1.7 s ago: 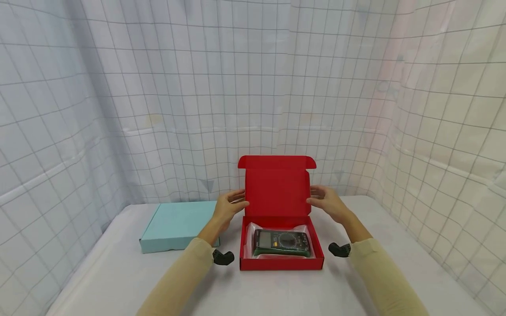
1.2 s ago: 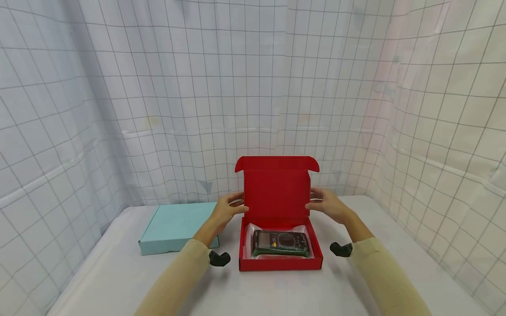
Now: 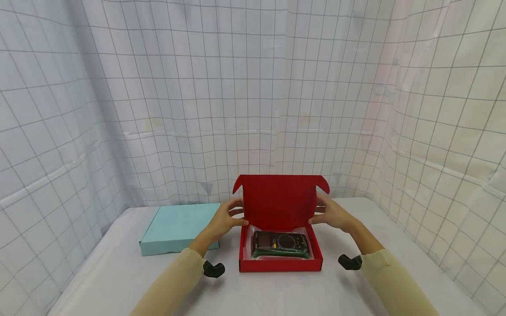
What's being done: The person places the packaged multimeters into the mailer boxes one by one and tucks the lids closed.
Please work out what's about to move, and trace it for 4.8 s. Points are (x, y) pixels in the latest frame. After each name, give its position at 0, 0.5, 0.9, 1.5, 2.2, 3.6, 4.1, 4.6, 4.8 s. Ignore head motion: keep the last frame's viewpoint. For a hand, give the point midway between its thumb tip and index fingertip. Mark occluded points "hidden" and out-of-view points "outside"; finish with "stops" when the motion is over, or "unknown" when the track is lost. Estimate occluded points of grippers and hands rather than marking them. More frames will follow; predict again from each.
red mailer box: (281, 226) (281, 229) (282, 231) (282, 237) (282, 240) (281, 243) stops
left hand: (241, 211) (241, 214) (241, 216) (241, 220) (235, 221) (234, 225) (234, 230) (234, 236) (234, 236)
right hand: (297, 208) (298, 213) (299, 214) (299, 219) (306, 222) (310, 225) (309, 230) stops

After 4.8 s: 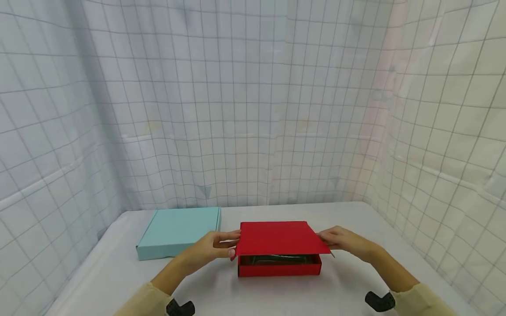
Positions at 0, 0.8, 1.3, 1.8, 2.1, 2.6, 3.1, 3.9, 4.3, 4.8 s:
left hand: (232, 240) (234, 244) (234, 248) (234, 250) (234, 251) (235, 252) (234, 253) (228, 269) (231, 273) (231, 273)
right hand: (308, 238) (305, 244) (303, 248) (305, 249) (305, 249) (304, 250) (304, 251) (293, 257) stops

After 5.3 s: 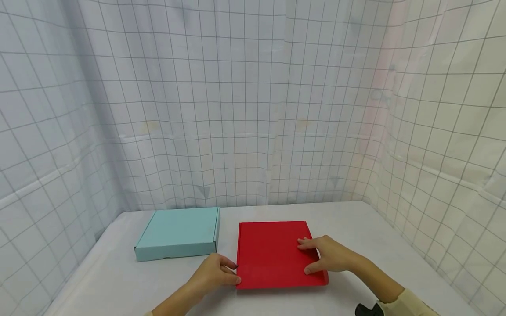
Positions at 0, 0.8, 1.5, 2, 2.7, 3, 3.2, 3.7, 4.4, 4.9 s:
left hand: (230, 273) (230, 271) (242, 264) (243, 264) (243, 263) (243, 262) (243, 262) (243, 264) (241, 266) (239, 266)
right hand: (292, 258) (292, 259) (307, 256) (314, 270) (312, 274) (313, 274) (312, 274) (312, 272) (306, 265) (305, 260)

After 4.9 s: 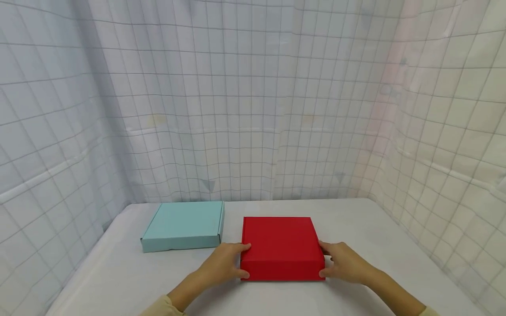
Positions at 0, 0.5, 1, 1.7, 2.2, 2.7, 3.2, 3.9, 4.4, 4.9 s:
red mailer box: (281, 249) (282, 248) (281, 248) (281, 247) (281, 245) (281, 245) (281, 244) (279, 233) (278, 229) (277, 224)
left hand: (243, 260) (242, 259) (243, 261) (242, 260) (243, 257) (243, 257) (243, 253) (242, 243) (241, 235) (240, 229)
right hand: (308, 256) (308, 256) (308, 257) (308, 257) (308, 256) (308, 256) (306, 253) (303, 240) (301, 234) (301, 228)

